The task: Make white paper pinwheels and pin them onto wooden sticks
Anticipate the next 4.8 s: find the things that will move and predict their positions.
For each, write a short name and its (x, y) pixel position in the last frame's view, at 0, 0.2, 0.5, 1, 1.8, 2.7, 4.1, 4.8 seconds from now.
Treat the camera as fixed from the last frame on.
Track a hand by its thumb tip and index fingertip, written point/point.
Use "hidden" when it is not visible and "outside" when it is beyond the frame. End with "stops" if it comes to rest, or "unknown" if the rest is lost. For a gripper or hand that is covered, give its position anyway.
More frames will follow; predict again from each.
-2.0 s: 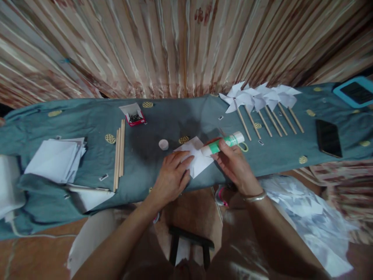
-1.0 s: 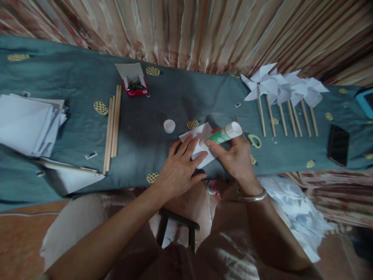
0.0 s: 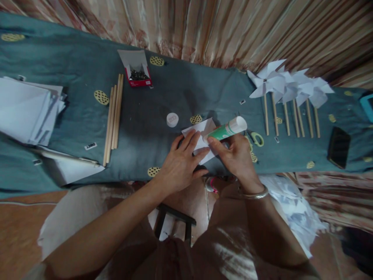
green and white glue stick: (226, 131) (225, 130) (224, 129) (223, 129) (220, 133) (224, 135) (219, 133) (224, 134)

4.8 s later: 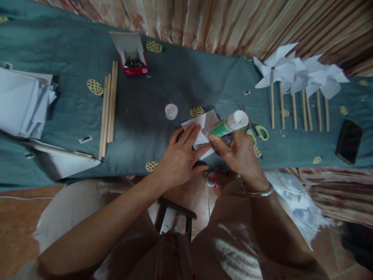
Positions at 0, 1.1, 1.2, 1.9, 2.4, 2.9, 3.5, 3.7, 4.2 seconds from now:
green and white glue stick: (227, 126) (221, 124) (222, 124) (260, 114) (247, 116) (236, 116) (227, 119) (221, 121) (190, 114)
white glue stick cap: (171, 111) (171, 111) (171, 111) (171, 111) (177, 108) (197, 116) (193, 120) (191, 122) (166, 122)
left hand: (206, 167)/(212, 145) (206, 166)/(210, 146) (206, 167)/(210, 145) (203, 154)/(206, 133) (178, 112)/(178, 102) (206, 125)/(196, 113) (200, 129)/(194, 115) (199, 133)/(192, 117) (183, 125)/(176, 112)
right hand: (210, 136)/(215, 132) (204, 136)/(210, 133) (205, 136)/(211, 133) (265, 105)/(249, 113) (250, 105)/(240, 111) (240, 114)/(238, 116) (238, 118)/(228, 119) (228, 118)/(219, 120) (209, 127)/(205, 121)

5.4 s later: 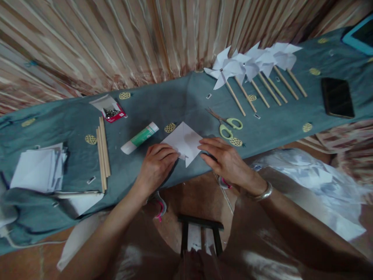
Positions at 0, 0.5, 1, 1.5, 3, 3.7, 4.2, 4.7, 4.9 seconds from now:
left hand: (178, 160)/(182, 157) (184, 167)/(188, 165) (183, 169)/(189, 163) (184, 167)/(189, 163) (183, 165)/(188, 162) (184, 166)/(188, 161) (183, 165)/(186, 160) (174, 161)/(180, 154) (185, 168)/(187, 162)
right hand: (202, 157)/(196, 150) (193, 165)/(192, 166) (193, 160)/(192, 162) (193, 159)/(191, 161) (195, 159)/(185, 158) (193, 160)/(183, 159) (202, 150)/(195, 139) (201, 153)/(195, 146) (200, 154)/(195, 149)

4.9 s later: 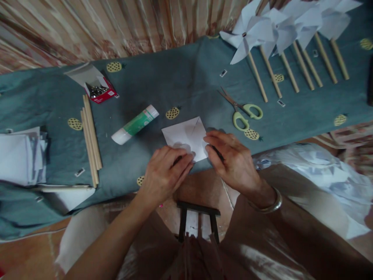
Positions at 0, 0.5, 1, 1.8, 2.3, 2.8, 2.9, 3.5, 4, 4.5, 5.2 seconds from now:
white pinwheel paper square: (188, 140) (188, 141) (192, 145) (190, 144) (190, 144) (190, 144) (190, 144) (191, 144) (191, 144) (190, 143) (196, 141)
left hand: (189, 164)/(192, 156) (190, 164)/(193, 161) (190, 170)/(193, 167) (193, 172)/(200, 167) (195, 169)/(201, 164) (194, 168)/(200, 165) (195, 168)/(199, 165) (196, 167)/(200, 165) (195, 167)/(200, 166) (195, 168)/(198, 166) (184, 160)/(189, 155)
right hand: (209, 148)/(202, 141) (218, 149)/(202, 145) (205, 159)/(202, 160) (201, 151)/(197, 155) (200, 152)/(198, 156) (201, 153)/(200, 156) (201, 153)/(200, 156) (202, 153)/(201, 155) (203, 156)/(194, 153) (196, 158)/(187, 154) (209, 135)/(201, 125)

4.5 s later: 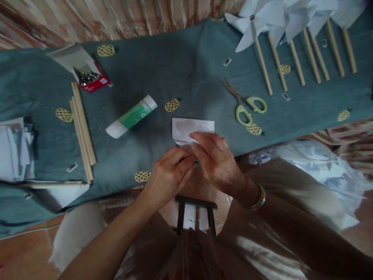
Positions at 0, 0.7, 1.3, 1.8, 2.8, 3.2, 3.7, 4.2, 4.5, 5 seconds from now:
white pinwheel paper square: (191, 138) (197, 136) (192, 134) (191, 137) (194, 143) stops
left hand: (195, 164)/(199, 161) (184, 155)/(189, 150) (199, 160)/(201, 156) (189, 163)/(191, 160) (192, 170)/(199, 161) (192, 168)/(198, 160) (197, 172)/(202, 168) (196, 173)/(202, 166) (193, 170)/(201, 162) (194, 166)/(200, 159)
right hand: (196, 153)/(187, 149) (210, 129)/(202, 118) (210, 136)/(202, 131) (220, 148)/(203, 140) (201, 152)/(200, 154) (201, 152)/(200, 155) (202, 158)/(201, 157) (202, 153)/(201, 155) (201, 150)/(200, 154) (201, 148)/(199, 153)

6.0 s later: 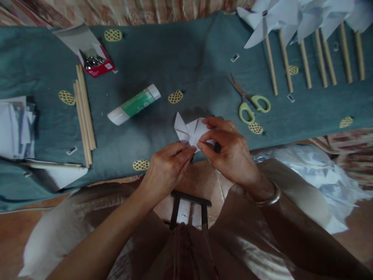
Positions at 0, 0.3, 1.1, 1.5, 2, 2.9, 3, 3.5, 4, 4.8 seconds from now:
white pinwheel paper square: (193, 135) (193, 135) (193, 136) (194, 136) (199, 136) (203, 135) stops
left hand: (192, 155)/(196, 151) (192, 156)/(196, 150) (192, 156)/(195, 152) (192, 155)/(196, 149) (187, 147)/(190, 144) (202, 156)/(204, 149) (202, 156)/(204, 150) (202, 154)/(203, 150) (198, 153)/(207, 147) (198, 153)/(204, 147)
right hand: (201, 143)/(199, 144) (202, 144)/(192, 144) (198, 148)/(188, 142) (212, 138)/(199, 128) (220, 132)/(214, 117) (225, 142)/(220, 133) (229, 141)/(220, 134) (215, 148)/(212, 150) (211, 140)/(209, 144) (214, 138)/(213, 141)

